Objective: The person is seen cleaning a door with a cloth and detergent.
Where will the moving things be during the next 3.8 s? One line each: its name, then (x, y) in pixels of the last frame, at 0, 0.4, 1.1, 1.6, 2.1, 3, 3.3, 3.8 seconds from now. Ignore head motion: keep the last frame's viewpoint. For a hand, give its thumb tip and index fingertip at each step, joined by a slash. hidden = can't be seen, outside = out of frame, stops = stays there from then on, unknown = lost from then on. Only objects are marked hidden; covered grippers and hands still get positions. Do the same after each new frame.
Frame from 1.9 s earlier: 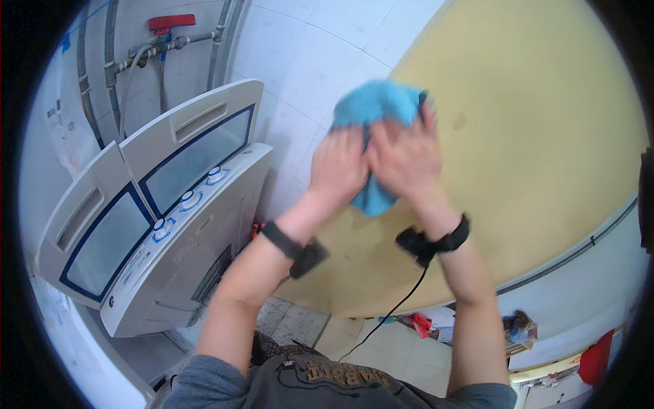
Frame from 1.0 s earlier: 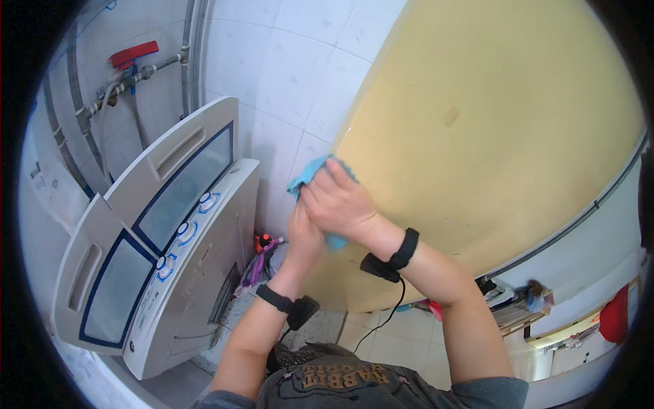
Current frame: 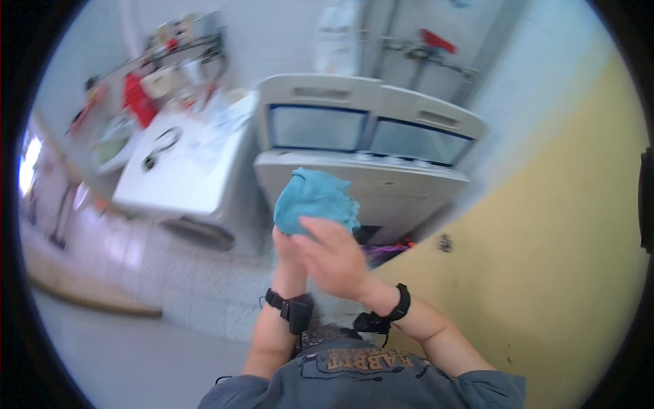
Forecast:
blue cleaning cloth: (315, 201) (189, 254) (106, 260) (99, 246) (89, 248) (90, 236) (104, 245) (110, 254)
left hand: (288, 207)/(314, 189) (172, 260)/(179, 238) (102, 282)/(100, 263) (93, 261)/(95, 252) (89, 255)/(91, 245) (87, 241)/(90, 239) (100, 250)/(104, 252) (105, 265)/(109, 259)
right hand: (306, 257)/(300, 236) (210, 247)/(208, 235) (102, 240)/(104, 241) (87, 231)/(89, 232) (89, 244)/(89, 244) (103, 212)/(104, 214) (122, 218)/(123, 218) (128, 220)/(129, 220)

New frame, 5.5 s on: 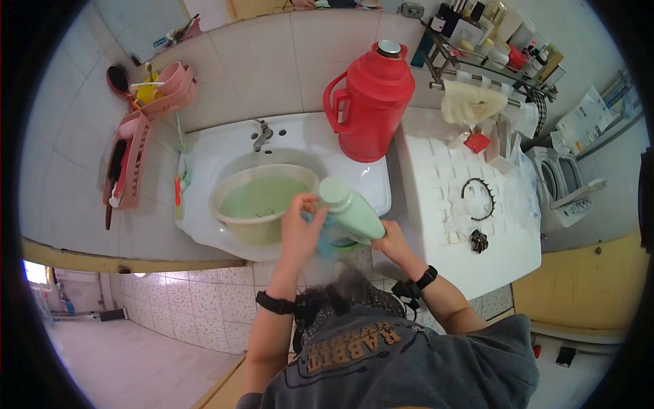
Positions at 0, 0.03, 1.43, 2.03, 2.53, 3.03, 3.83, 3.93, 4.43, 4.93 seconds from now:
blue cleaning cloth: (327, 239) (325, 238) (327, 227) (292, 232) (281, 246) (282, 239) (274, 233) (273, 233) (277, 243) (282, 242)
light green detergent bottle: (355, 214) (355, 211) (347, 194) (347, 194) (347, 194) (346, 191) (335, 255) (331, 259) (326, 266) (325, 265)
light green bottle cap: (333, 190) (334, 187) (341, 155) (396, 174) (371, 178) stops
left hand: (327, 213)/(313, 193) (327, 208)/(312, 188) (313, 202)/(309, 192) (261, 228)/(275, 215) (254, 250)/(269, 229) (254, 244)/(272, 224) (253, 230)/(271, 211) (253, 231)/(272, 209) (261, 236)/(283, 216) (264, 232)/(286, 215)
right hand: (371, 242)/(367, 231) (371, 239)/(366, 228) (338, 164)/(332, 143) (400, 184)/(399, 156) (372, 189)/(378, 175) (371, 226)/(371, 209) (376, 281)/(390, 259) (373, 286)/(390, 262) (369, 285)/(391, 260) (369, 280)/(390, 257)

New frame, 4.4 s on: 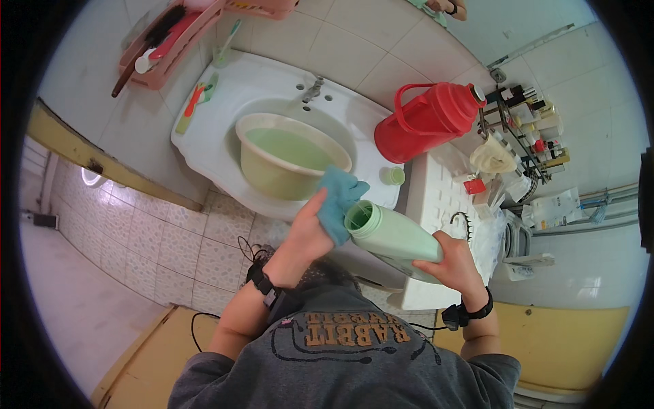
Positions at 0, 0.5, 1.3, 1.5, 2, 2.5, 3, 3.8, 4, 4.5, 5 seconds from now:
blue cleaning cloth: (337, 201) (338, 202) (340, 202) (341, 203) (342, 203) (341, 203) (340, 201) (336, 185) (338, 183) (325, 189) (326, 197)
light green detergent bottle: (394, 237) (395, 236) (397, 236) (398, 237) (398, 237) (398, 236) (399, 235) (402, 232) (401, 232) (407, 190) (387, 168)
left hand: (325, 188)/(351, 178) (326, 185)/(352, 178) (328, 187)/(354, 180) (328, 187)/(355, 180) (329, 187)/(356, 181) (328, 187)/(355, 180) (326, 184)/(354, 175) (312, 170)/(340, 161) (310, 167)/(336, 158) (297, 176)/(317, 166) (302, 189)/(320, 176)

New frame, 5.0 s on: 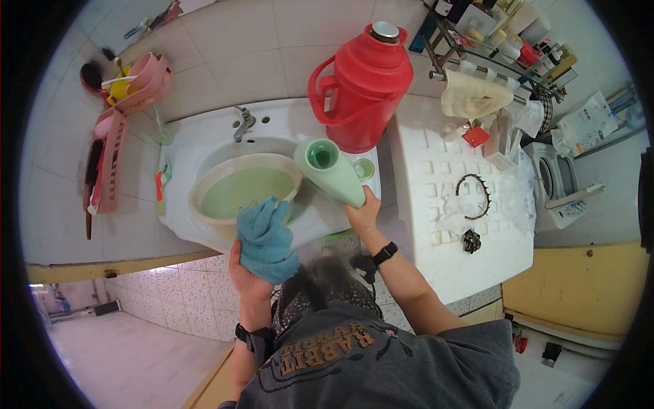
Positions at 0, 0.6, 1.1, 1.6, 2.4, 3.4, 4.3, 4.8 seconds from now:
blue cleaning cloth: (266, 239) (267, 239) (268, 243) (264, 240) (253, 246) (269, 240) (363, 228) (367, 224)
light green bottle cap: (364, 169) (364, 169) (379, 139) (330, 130) (322, 138) (332, 137) hidden hidden
left hand: (237, 243)/(254, 221) (237, 245)/(253, 224) (240, 245)/(257, 224) (236, 241)/(252, 221) (229, 246)/(243, 227) (244, 234)/(262, 217) (360, 195)/(373, 206) (374, 177)/(387, 181)
right hand: (345, 199)/(353, 192) (374, 182)/(379, 164) (375, 157)/(379, 131) (328, 147)/(328, 111) (317, 155)/(314, 135) (330, 163)/(320, 140) (322, 155)/(331, 132) (324, 141)/(336, 125)

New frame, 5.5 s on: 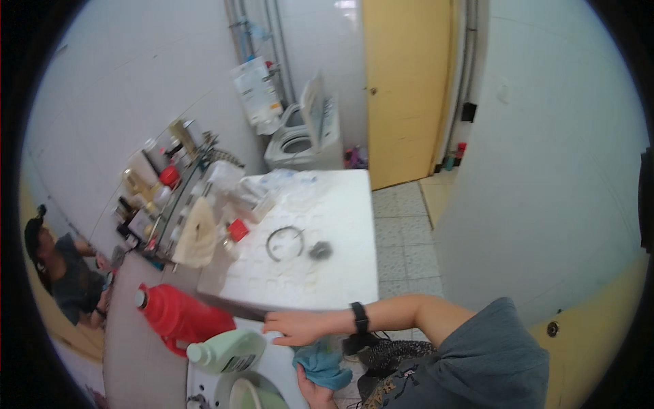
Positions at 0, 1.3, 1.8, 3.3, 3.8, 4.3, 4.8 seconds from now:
blue cleaning cloth: (322, 365) (450, 177) (430, 157) (401, 96) (391, 90) (388, 89) (386, 86)
left hand: (295, 363)/(306, 350) (439, 171)/(447, 166) (419, 151)/(427, 145) (392, 93)/(395, 96) (382, 88)/(385, 88) (378, 91)/(380, 91) (378, 89)/(380, 87)
right hand: (276, 344)/(268, 334) (451, 163)/(443, 165) (430, 147)/(424, 149) (405, 91)/(399, 94) (396, 87)/(391, 87) (393, 84)/(389, 84) (391, 81)/(387, 81)

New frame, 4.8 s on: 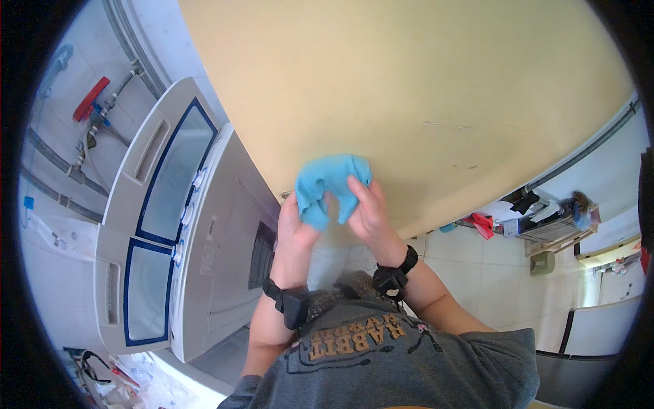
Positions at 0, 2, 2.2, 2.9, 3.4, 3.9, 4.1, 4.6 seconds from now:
blue cleaning cloth: (331, 184) (305, 183) (329, 202) (334, 173) (368, 170) (374, 182) (378, 154) (369, 141)
left hand: (301, 185)/(312, 177) (282, 177)/(290, 170) (307, 191)/(317, 186) (308, 166)/(318, 159) (348, 162)/(355, 158) (353, 171)/(362, 168) (346, 146)/(357, 141) (336, 134)/(348, 132)
right hand: (351, 178)/(341, 167) (323, 182)/(315, 173) (343, 190)/(335, 189) (351, 170)/(343, 173) (382, 159)/(375, 164) (389, 168)/(385, 178) (394, 139)/(389, 149) (382, 126)/(383, 135)

